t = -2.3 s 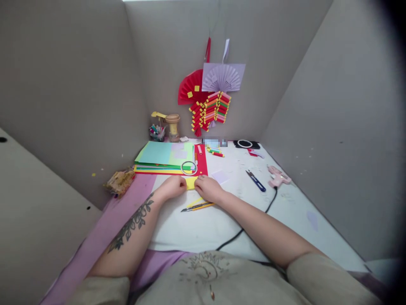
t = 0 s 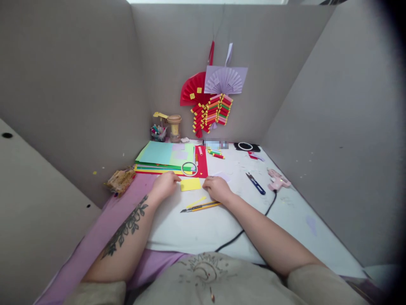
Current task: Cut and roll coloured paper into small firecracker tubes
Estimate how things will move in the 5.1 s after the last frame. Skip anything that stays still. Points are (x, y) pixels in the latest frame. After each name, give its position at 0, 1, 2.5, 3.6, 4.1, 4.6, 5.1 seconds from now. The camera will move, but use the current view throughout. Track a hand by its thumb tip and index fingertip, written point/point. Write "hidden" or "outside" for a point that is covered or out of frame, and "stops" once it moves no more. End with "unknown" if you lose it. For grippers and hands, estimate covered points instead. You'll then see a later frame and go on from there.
yellow craft knife: (201, 208) (201, 208) (201, 208) (196, 207) (213, 183) (214, 187) (213, 188)
left hand: (174, 183)/(180, 183) (183, 187)/(182, 191) (180, 190)/(178, 189) (179, 183)/(183, 183) (186, 186)/(192, 189) (193, 190)/(193, 190) (195, 190)/(193, 189)
right hand: (208, 187)/(202, 189) (199, 184)/(197, 187) (192, 193)/(188, 193) (201, 211)/(201, 205) (219, 187)/(217, 186) (217, 189)/(211, 187) (217, 190)/(210, 189)

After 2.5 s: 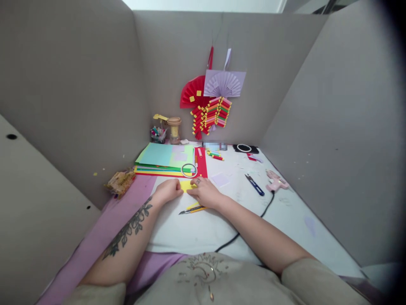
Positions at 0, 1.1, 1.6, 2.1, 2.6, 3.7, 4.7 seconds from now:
yellow craft knife: (194, 210) (195, 208) (213, 185) (213, 188) (213, 190) (211, 190) (207, 193)
left hand: (180, 191)/(178, 191) (179, 184)/(182, 185) (185, 187)/(192, 190) (193, 192)/(193, 191) (194, 191)/(192, 190) (184, 191)/(185, 191) (186, 194)/(194, 192)
right hand: (191, 194)/(188, 195) (201, 212)/(200, 207) (218, 188)/(216, 187) (217, 191)/(210, 189) (216, 191)/(209, 191) (213, 190)/(207, 189) (211, 192)/(205, 192)

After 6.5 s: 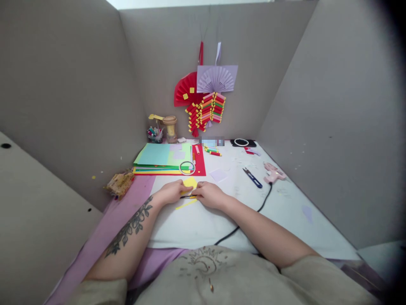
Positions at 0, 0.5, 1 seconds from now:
yellow craft knife: (193, 197) (203, 194) (216, 190)
right hand: (197, 196)/(190, 195) (208, 193)/(201, 193) (193, 202)/(193, 203)

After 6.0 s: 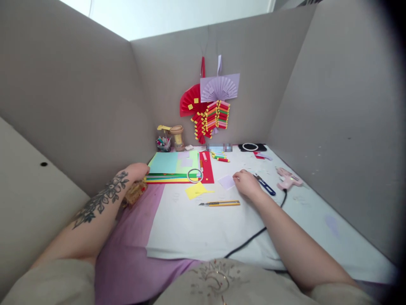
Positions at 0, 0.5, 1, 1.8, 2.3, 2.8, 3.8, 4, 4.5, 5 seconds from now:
small lilac paper sheet: (226, 182) (226, 182) (226, 182) (226, 182) (226, 182) (226, 182) (226, 178) (226, 170) (216, 175) (215, 172)
right hand: (236, 177)/(233, 178) (233, 178)/(232, 178) (233, 178)/(231, 179) (232, 179)/(232, 179) (232, 178)/(232, 179) (234, 176)/(233, 178) (232, 180)/(234, 180) (231, 173)/(232, 176) (220, 176)/(224, 179) (222, 176)/(224, 172)

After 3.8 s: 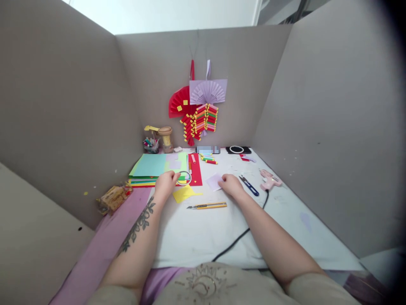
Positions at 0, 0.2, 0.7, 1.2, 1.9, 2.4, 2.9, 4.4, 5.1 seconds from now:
small lilac paper sheet: (214, 181) (214, 173) (204, 178) (204, 175) (203, 177) (194, 172) (195, 172) (209, 184) (203, 188)
left hand: (178, 176)/(177, 180) (184, 178)/(183, 180) (199, 187)/(197, 191) (198, 184)/(196, 188) (200, 189)/(198, 192) (197, 183)/(196, 187) (201, 184)/(199, 190) (200, 189)/(197, 193) (195, 180)/(195, 184)
right hand: (220, 182)/(222, 183) (219, 176)/(220, 179) (209, 179)/(212, 182) (210, 179)/(212, 175) (215, 176)/(216, 171) (204, 183)/(200, 184) (205, 184)/(202, 185) (215, 175)/(214, 172) (209, 180)/(210, 182)

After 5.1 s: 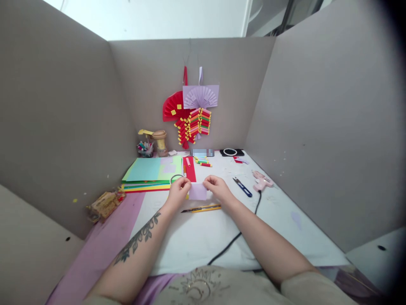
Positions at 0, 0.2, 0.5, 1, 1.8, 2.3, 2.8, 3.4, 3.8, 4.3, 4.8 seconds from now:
small lilac paper sheet: (198, 191) (199, 192) (200, 191) (198, 193) (198, 193) (196, 190) (197, 192) (183, 178) (196, 183) (175, 171) (182, 176)
thin yellow paper strip: hidden hidden hidden hidden hidden hidden hidden (191, 198) (191, 198) (190, 199) (199, 179)
left hand: (189, 184)/(190, 188) (190, 184)/(190, 187) (190, 184)/(191, 187) (193, 186)/(195, 188) (195, 188)/(197, 189) (191, 184)/(193, 186) (194, 187)/(197, 188) (177, 176)/(177, 177) (192, 183)/(190, 185) (173, 177)/(171, 179) (180, 181)/(174, 177)
right hand: (203, 183)/(205, 185) (205, 182)/(206, 185) (206, 180)/(207, 184) (200, 186)/(197, 185) (200, 186)/(198, 187) (211, 178)/(208, 180) (201, 185)/(198, 187) (232, 170)/(232, 167) (201, 183)/(202, 176) (197, 197)/(196, 199) (205, 185)/(205, 181)

